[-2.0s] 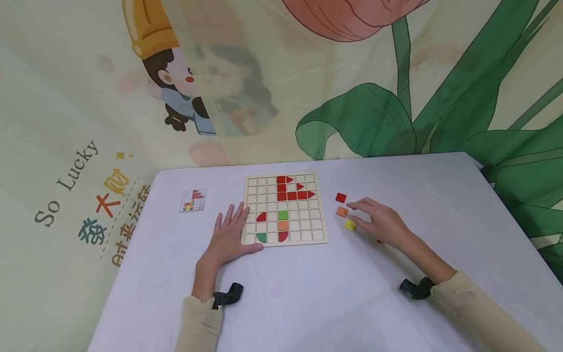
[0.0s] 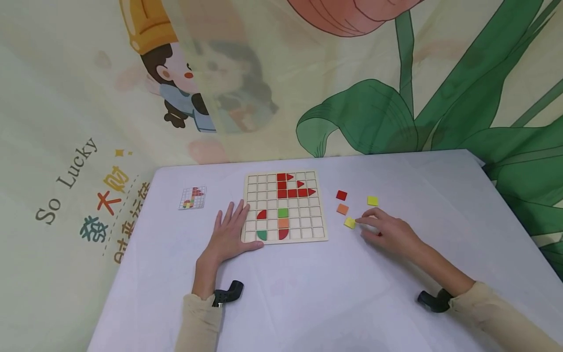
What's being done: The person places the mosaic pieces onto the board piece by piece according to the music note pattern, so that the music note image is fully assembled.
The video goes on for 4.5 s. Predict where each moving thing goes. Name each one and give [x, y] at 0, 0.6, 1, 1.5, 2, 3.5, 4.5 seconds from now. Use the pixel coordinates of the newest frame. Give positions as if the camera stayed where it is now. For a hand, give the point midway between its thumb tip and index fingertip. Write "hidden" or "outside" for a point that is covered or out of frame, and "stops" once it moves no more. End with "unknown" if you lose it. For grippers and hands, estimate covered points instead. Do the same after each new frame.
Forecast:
yellow square tile: [350, 223] [350, 223] [348, 223] [283, 223] [270, 226] stops
right hand: [360, 229] [348, 230] [346, 229] [285, 229] [268, 231] [347, 251] [374, 222]

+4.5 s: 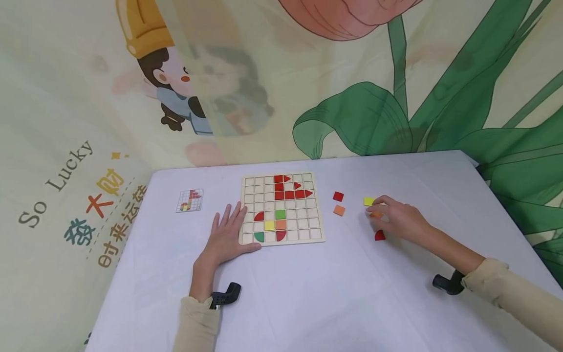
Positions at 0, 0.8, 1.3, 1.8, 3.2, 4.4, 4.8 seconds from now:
orange square tile: [376, 214] [375, 214] [329, 217] [274, 222] [258, 226] stops
right hand: [370, 220] [374, 222] [328, 223] [272, 230] [296, 236] [371, 208] [371, 208]

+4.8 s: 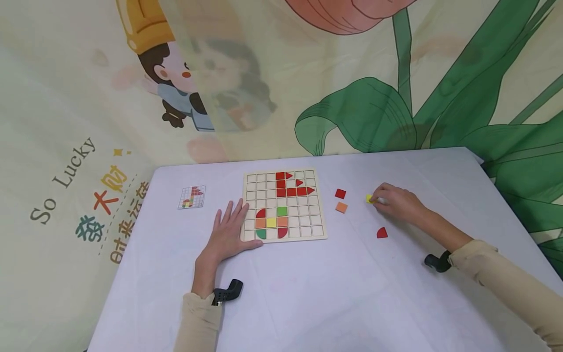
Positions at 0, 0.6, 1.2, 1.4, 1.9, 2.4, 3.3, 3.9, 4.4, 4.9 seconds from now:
yellow square tile: [371, 198] [351, 195] [284, 204] [282, 203] [280, 203] [280, 202] [276, 208] [272, 216] [271, 231] [270, 233]
right hand: [373, 206] [351, 199] [283, 206] [280, 207] [278, 207] [279, 207] [275, 212] [271, 220] [271, 235] [270, 239]

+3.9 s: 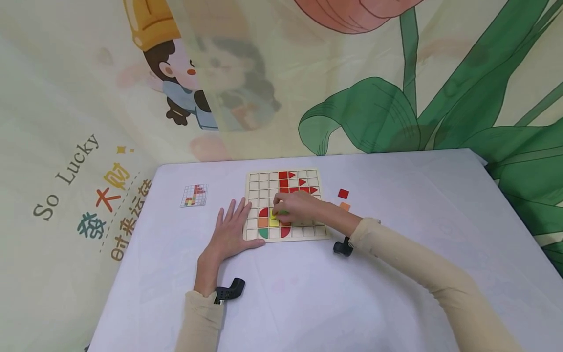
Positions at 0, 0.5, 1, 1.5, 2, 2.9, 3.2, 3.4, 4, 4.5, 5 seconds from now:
yellow square tile: [275, 215] [274, 231] stops
red quarter-circle tile: [386, 232] [386, 232] [386, 232] [386, 232] [386, 232] [385, 233] [382, 233] [381, 233] [379, 233] [376, 233] [368, 229]
right hand: [274, 219] [274, 235] [273, 239] [284, 241] [356, 242] [388, 242] [384, 242] [382, 239] [378, 238] [376, 238] [363, 236]

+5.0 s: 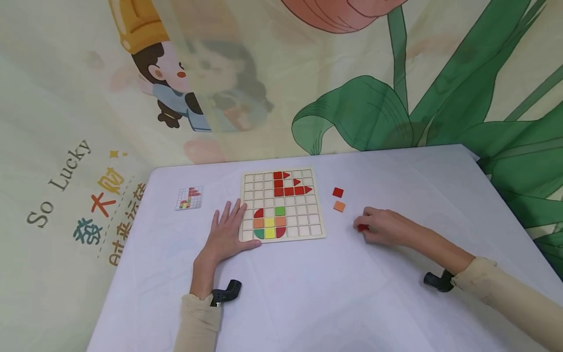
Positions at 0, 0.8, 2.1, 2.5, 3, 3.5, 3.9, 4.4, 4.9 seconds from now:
red quarter-circle tile: [362, 227] [268, 210] stops
orange square tile: [339, 206] [339, 206] [339, 206] [339, 206] [339, 206] [339, 206] [339, 206] [338, 207] [294, 200]
right hand: [358, 234] [264, 217] [328, 195] [348, 198] [346, 205] [343, 199] [340, 201] [336, 212] [293, 205]

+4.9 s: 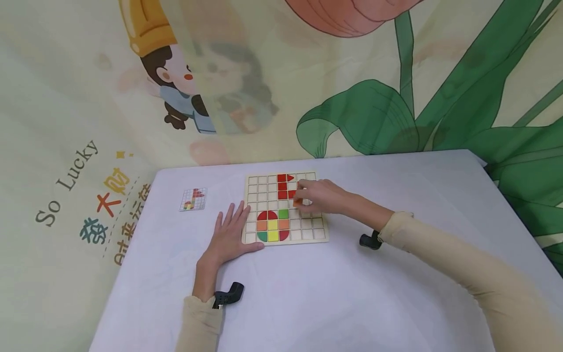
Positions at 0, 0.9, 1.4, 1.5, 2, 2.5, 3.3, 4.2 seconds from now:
orange square tile: [298, 202] [283, 205] stops
red square tile: [341, 196] [341, 196] [341, 196] [341, 196] [342, 197] [342, 196] [311, 183] [291, 185]
right hand: [297, 207] [281, 209] [281, 211] [284, 208] [346, 202] [346, 202] [312, 188] [291, 189]

